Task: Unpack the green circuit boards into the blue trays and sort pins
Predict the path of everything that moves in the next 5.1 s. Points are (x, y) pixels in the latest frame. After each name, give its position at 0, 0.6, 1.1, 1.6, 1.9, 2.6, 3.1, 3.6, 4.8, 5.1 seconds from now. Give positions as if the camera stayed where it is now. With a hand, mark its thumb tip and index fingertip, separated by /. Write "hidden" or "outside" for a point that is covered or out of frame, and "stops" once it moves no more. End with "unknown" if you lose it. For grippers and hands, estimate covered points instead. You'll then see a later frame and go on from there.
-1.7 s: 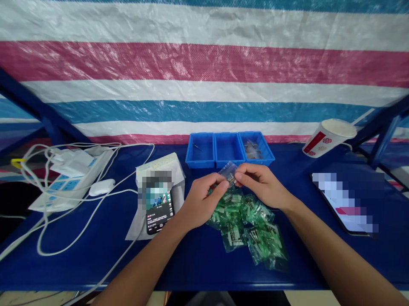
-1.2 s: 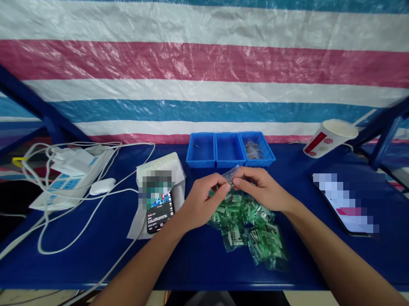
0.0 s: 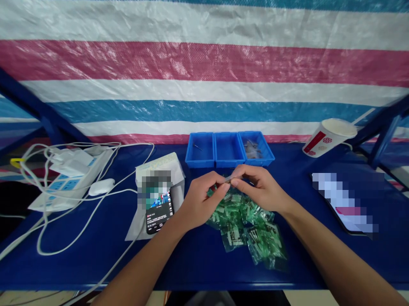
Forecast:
small clear plastic bag: (228, 179) (228, 177) (229, 177) (249, 153) (253, 149) stops
green plastic packet of pins: (268, 243) (268, 243) (268, 243) (268, 243) (268, 243) (268, 243) (268, 243) (268, 243) (296, 232) (288, 229)
left hand: (229, 185)/(226, 194) (227, 183)/(224, 194) (227, 183)/(225, 195) (223, 180)/(225, 190) (228, 183)/(228, 192) (204, 168)/(204, 189) (198, 168)/(198, 186) (229, 188)/(226, 183) (228, 193)/(233, 183) (223, 181)/(228, 184)
right hand: (232, 182)/(232, 187) (231, 182)/(234, 188) (232, 181)/(234, 188) (253, 154)/(256, 168) (263, 145)/(265, 147) (230, 195)/(234, 195) (233, 257)/(216, 234) (258, 168)/(255, 167) (307, 242)/(310, 232) (301, 238)/(301, 227)

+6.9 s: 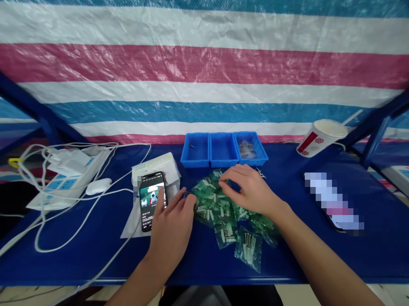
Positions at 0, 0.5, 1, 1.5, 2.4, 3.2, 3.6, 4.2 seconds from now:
small clear plastic bag: hidden hidden hidden (226, 166) (219, 174) stops
left hand: (187, 205)/(193, 206) (187, 208)/(197, 206) (188, 192)/(195, 190) (217, 169)/(218, 169) (217, 180)/(219, 190) (219, 181)/(219, 190) (221, 182)/(221, 193) (219, 180)/(218, 190)
right hand: (222, 184)/(220, 186) (221, 185)/(220, 187) (214, 196)/(212, 183) (225, 176)/(228, 183) (221, 181)/(224, 191) (224, 181)/(227, 191) (224, 182)/(228, 192) (223, 180)/(226, 186)

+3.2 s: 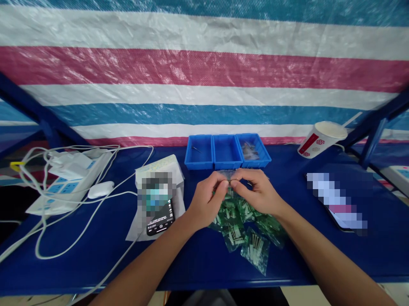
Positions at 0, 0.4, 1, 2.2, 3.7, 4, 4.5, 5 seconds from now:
small clear plastic bag: (228, 175) (229, 176) (227, 175) (237, 177) hidden hidden hidden (249, 151)
left hand: (227, 182)/(226, 191) (229, 183)/(228, 194) (227, 181)/(225, 191) (225, 179)/(225, 192) (233, 185)/(229, 196) (233, 185)/(230, 196) (233, 185)/(229, 196) (219, 187)/(218, 180)
right hand: (231, 182)/(235, 192) (232, 183)/(236, 193) (230, 181)/(233, 187) (244, 178)/(248, 183) (247, 162)/(248, 163) (245, 163)/(247, 163) (244, 163)/(245, 159) (252, 157)/(252, 157)

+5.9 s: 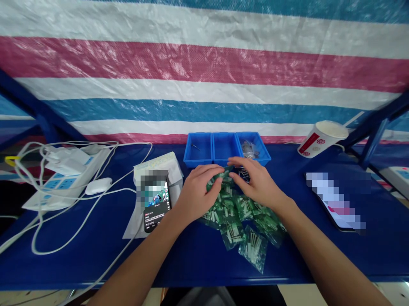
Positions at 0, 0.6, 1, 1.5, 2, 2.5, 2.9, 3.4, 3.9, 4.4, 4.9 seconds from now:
green plastic packet of pins: (224, 177) (227, 173) (229, 177) (235, 180) (238, 184) (240, 182) (240, 179) (239, 178) (238, 176) (235, 178) (233, 181)
left hand: (220, 178)/(226, 172) (226, 177)/(223, 191) (227, 178)/(223, 195) (236, 189)/(225, 209) (237, 194)/(224, 207) (233, 187)/(224, 204) (233, 187)/(223, 204) (235, 189)/(225, 208) (231, 185)/(227, 193) (230, 184)/(226, 188) (229, 184)/(222, 195)
right hand: (231, 177)/(226, 161) (230, 173)/(235, 183) (234, 169)/(239, 191) (230, 183)/(238, 201) (230, 186)/(245, 203) (231, 182)/(241, 201) (232, 181)/(242, 196) (233, 175)/(235, 194) (235, 174)/(233, 182) (233, 175)/(233, 184) (231, 177)/(239, 196)

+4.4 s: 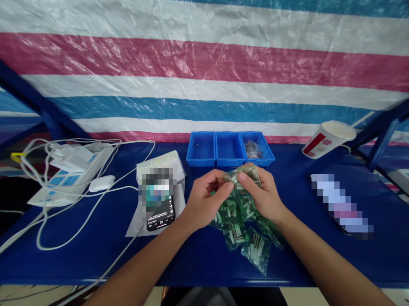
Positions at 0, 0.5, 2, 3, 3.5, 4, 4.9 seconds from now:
green plastic packet of pins: (240, 178) (238, 181) (239, 184) (238, 178) (227, 146) stops
green plastic packet of pins: hidden hidden hidden hidden (229, 185) (228, 185) (230, 173)
left hand: (234, 184)/(229, 188) (233, 184)/(226, 195) (239, 188)/(228, 206) (227, 178)/(217, 197) (224, 176)/(217, 189) (218, 185)/(225, 177) (226, 175)/(225, 187)
right hand: (238, 175)/(237, 184) (235, 177)/(243, 196) (238, 182)/(237, 206) (242, 169)/(245, 174) (242, 159)/(235, 162) (237, 187)/(227, 178) (238, 167)/(235, 169)

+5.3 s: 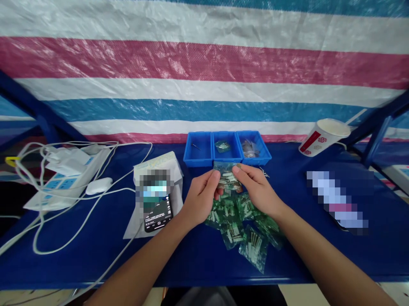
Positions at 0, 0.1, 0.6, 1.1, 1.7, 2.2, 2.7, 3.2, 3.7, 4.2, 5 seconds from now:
left hand: (219, 172)/(220, 192) (220, 172)/(219, 194) (226, 179)/(221, 199) (231, 185)/(222, 206) (233, 186)/(224, 206) (229, 183)/(222, 202) (232, 186)/(223, 206) (234, 187)/(223, 208) stops
right hand: (231, 168)/(236, 186) (232, 168)/(239, 186) (232, 173)/(238, 194) (233, 180)/(240, 201) (233, 181)/(246, 202) (231, 178)/(241, 197) (232, 179)/(238, 203) (233, 181)/(238, 205) (233, 181)/(243, 205) stops

